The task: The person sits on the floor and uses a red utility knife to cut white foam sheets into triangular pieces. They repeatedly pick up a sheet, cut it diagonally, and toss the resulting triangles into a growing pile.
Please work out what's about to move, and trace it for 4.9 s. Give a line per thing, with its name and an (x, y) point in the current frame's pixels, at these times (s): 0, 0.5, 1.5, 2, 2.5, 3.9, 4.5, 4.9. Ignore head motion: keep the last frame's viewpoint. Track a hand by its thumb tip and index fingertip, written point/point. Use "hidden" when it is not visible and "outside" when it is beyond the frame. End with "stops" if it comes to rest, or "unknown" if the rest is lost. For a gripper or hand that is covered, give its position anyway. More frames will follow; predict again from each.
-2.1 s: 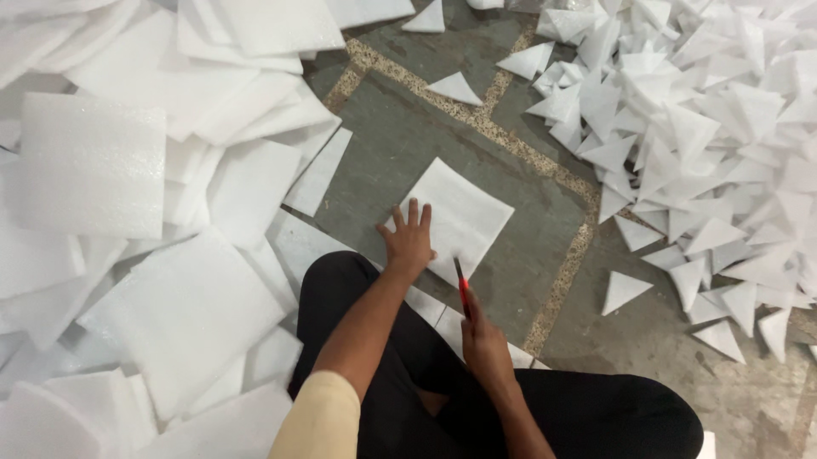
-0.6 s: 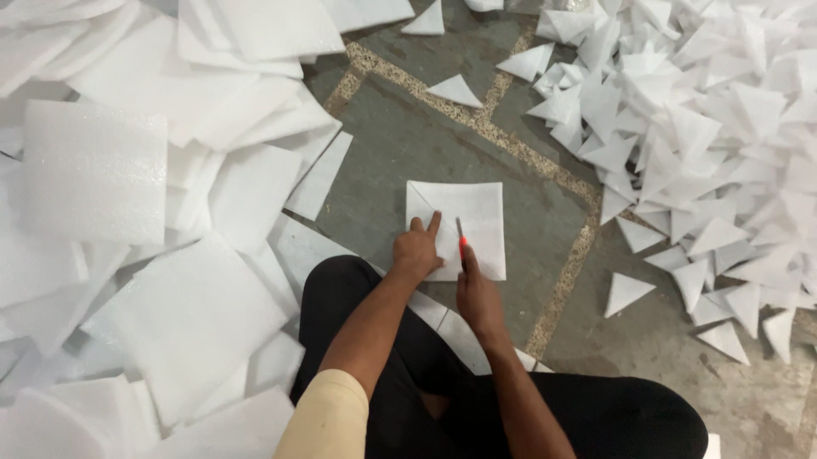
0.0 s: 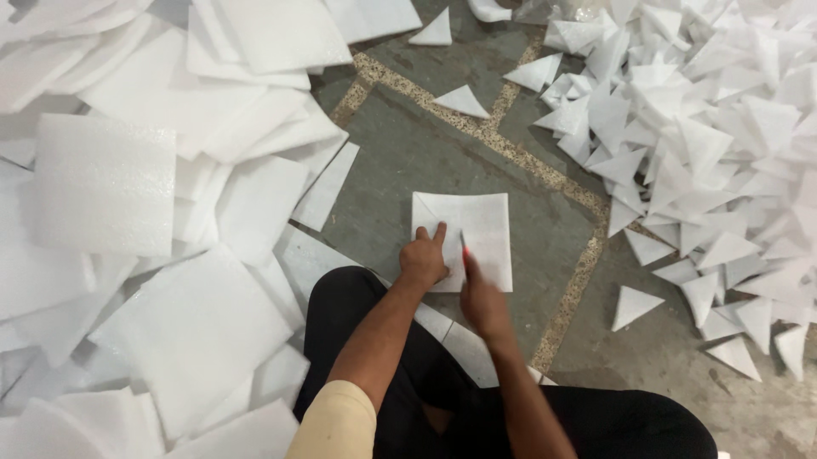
red utility knife: (467, 259) (475, 317) (471, 305) (537, 269) (511, 272) (536, 316) (551, 338) (629, 348)
white foam sheet: (462, 242) (463, 233) (462, 240) (481, 253) (492, 251) (486, 312) (498, 368) hidden
left hand: (448, 273)/(441, 221) (443, 253)/(444, 245) (441, 252)/(450, 221) (448, 256)/(440, 222) (488, 264)/(484, 246) (472, 300)/(456, 265) (535, 374)/(542, 349) (756, 300)/(801, 250)
right hand: (469, 278)/(471, 251) (476, 349)/(483, 313) (473, 329)/(474, 295) (521, 285)/(532, 274) (499, 278)/(491, 271) (519, 327)/(524, 322) (544, 344)/(549, 331) (621, 335)/(611, 332)

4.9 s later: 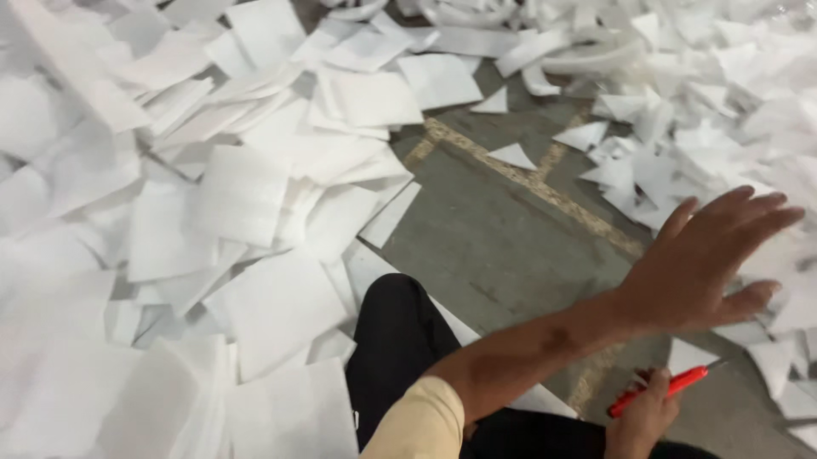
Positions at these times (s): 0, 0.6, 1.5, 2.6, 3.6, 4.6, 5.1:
red utility knife: (670, 386) (609, 342) (645, 351) (506, 279) (501, 333) (499, 234) (500, 339)
white foam sheet: (278, 310) (284, 307) (558, 359) (494, 260) (492, 261) (492, 267) (493, 269)
left hand: (746, 292)/(759, 230) (306, 293)/(274, 260) (561, 304)/(558, 302) (471, 294)/(480, 248) (471, 298)/(480, 249) (474, 300)/(479, 251) (479, 301)/(483, 251)
right hand: (660, 371)/(651, 368) (581, 341)/(589, 344) (603, 355)/(600, 347) (502, 309)/(512, 277) (503, 354)/(506, 327) (497, 254)/(502, 230) (503, 370)/(509, 342)

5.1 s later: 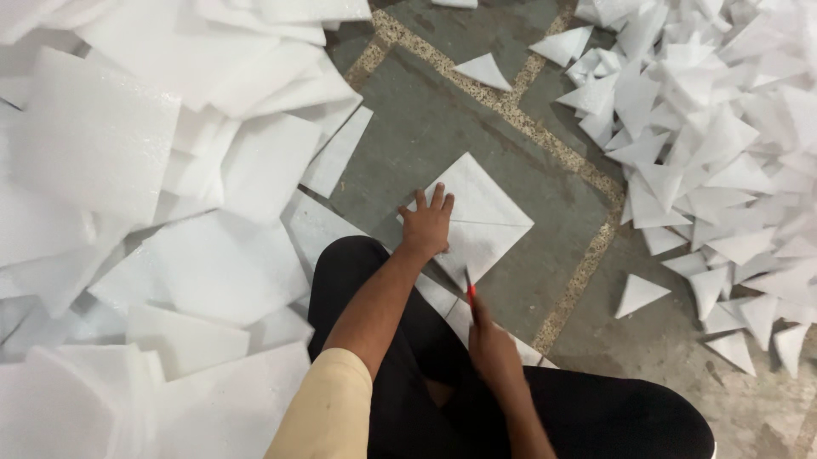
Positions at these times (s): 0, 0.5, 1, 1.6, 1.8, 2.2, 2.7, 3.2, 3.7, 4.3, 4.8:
red utility knife: (471, 295) (475, 240) (475, 189) (475, 188) (476, 200) (476, 312) (479, 229) (476, 199) (505, 278) (541, 242) (517, 243)
white foam sheet: (466, 222) (470, 215) (471, 217) (471, 217) (472, 218) (474, 206) (469, 221) (470, 220) (482, 223) (487, 240) (488, 235)
left hand: (446, 252)/(450, 194) (455, 250)/(450, 198) (451, 249)/(451, 199) (454, 250)/(452, 196) (456, 253)/(452, 199) (451, 227)/(448, 195) (451, 252)/(456, 200) (449, 242)/(458, 201) (454, 242)/(470, 210) (469, 225)/(458, 204) (480, 236)/(483, 211)
right hand: (475, 328)/(480, 296) (474, 267)/(483, 235) (472, 215)/(479, 187) (473, 210)/(480, 183) (476, 226)/(480, 199) (479, 346)/(486, 310) (476, 258)/(485, 227) (474, 225)/(479, 199) (501, 311)/(513, 291) (524, 247)/(518, 252) (497, 250)/(497, 246)

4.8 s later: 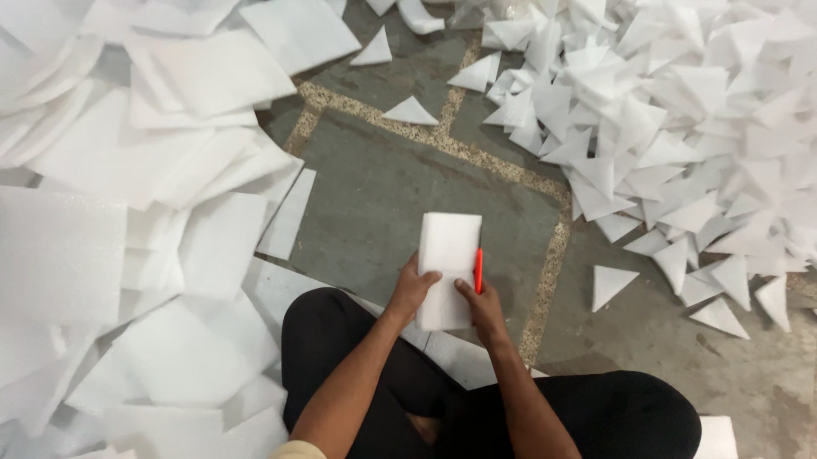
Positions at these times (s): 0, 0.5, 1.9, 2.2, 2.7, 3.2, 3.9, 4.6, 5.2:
red utility knife: (479, 269) (460, 327) (581, 306) (688, 364) outside (663, 374) (668, 355) (531, 297) (470, 307)
white foam sheet: (448, 268) (435, 314) (550, 279) hidden hidden hidden hidden hidden hidden
white foam sheet: hidden hidden outside outside outside (684, 396) (616, 342) (492, 257) (443, 272)
small stack of white foam sheets: (716, 439) (716, 439) (716, 439) (716, 439) (716, 439) (628, 347) (613, 336) (393, 229) (340, 210)
left hand: (438, 271)/(437, 246) (435, 308)/(425, 273) (529, 301)/(557, 251) (559, 229)/(540, 160) (410, 300)/(388, 257) (425, 307)/(411, 263) (569, 328)/(546, 294) (346, 229)/(335, 217) (435, 309)/(435, 266)
right hand: (460, 281)/(462, 275) (442, 342)/(453, 319) (553, 308)/(562, 300) (668, 355)/(671, 350) outside (640, 379)/(651, 390) (642, 354)/(658, 345) (523, 283)/(515, 283) (462, 329)/(472, 303)

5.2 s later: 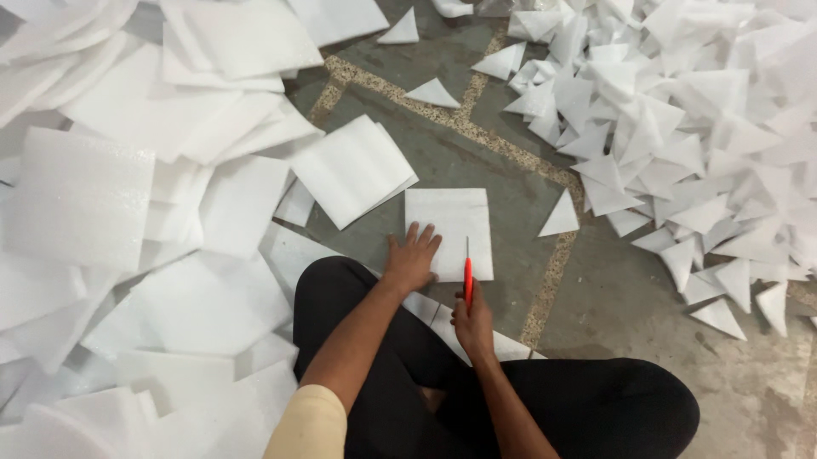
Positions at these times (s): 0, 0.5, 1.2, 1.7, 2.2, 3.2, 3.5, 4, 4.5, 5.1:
red utility knife: (468, 279) (456, 218) (455, 215) (463, 287) (509, 259) (552, 265) (457, 253) (450, 238) (461, 299) (441, 240)
left hand: (434, 278)/(437, 236) (434, 279)/(435, 230) (438, 284)/(434, 230) (438, 281)/(435, 230) (440, 282)/(444, 238) (424, 245)/(432, 226) (431, 256)/(430, 237) (430, 257)/(430, 227) (434, 262)/(429, 223) (423, 257)/(425, 235)
right hand: (459, 299)/(471, 276) (456, 246)/(460, 216) (455, 241)/(458, 212) (465, 315)/(466, 281) (502, 274)/(506, 266) (536, 278)/(546, 269) (455, 286)/(466, 252) (451, 266)/(452, 233) (465, 330)/(468, 295) (442, 267)/(443, 235)

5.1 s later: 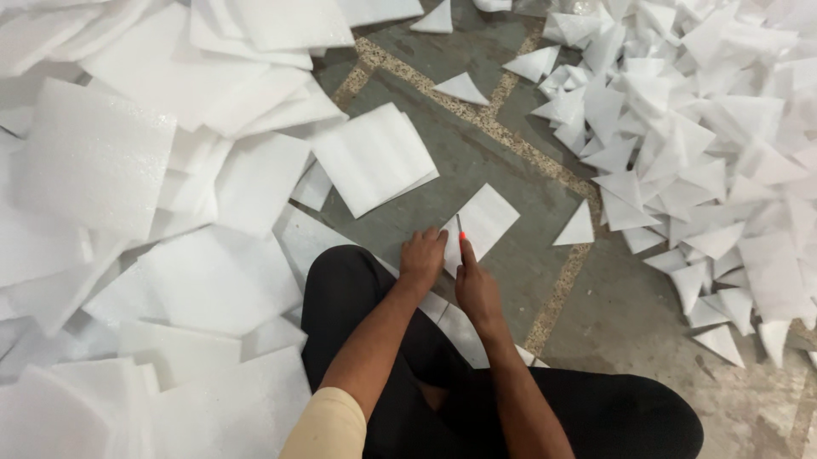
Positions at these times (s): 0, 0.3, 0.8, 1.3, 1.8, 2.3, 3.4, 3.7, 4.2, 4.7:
red utility knife: (462, 241) (463, 237) (487, 315) (471, 260) (465, 237) (522, 286) (539, 278) (531, 285) (534, 269) (673, 304)
white foam sheet: (472, 229) (475, 227) (463, 235) (475, 255) (479, 257) (481, 257) (495, 277) (477, 278) (504, 276) hidden
left hand: (440, 257)/(444, 235) (441, 249)/(445, 236) (463, 276)/(467, 260) (443, 251)/(447, 232) (441, 251)/(446, 231) (449, 255)/(444, 222) (477, 277)/(475, 248) (460, 247)/(449, 239) (415, 204)/(407, 200) (376, 187)/(334, 181)
right hand: (460, 269)/(465, 237) (463, 265)/(465, 238) (484, 341)/(494, 307) (468, 288)/(477, 255) (463, 264)/(468, 237) (509, 302)/(511, 299) (524, 283)/(510, 285) (509, 291)/(499, 293) (525, 291)/(529, 288) (645, 296)/(648, 292)

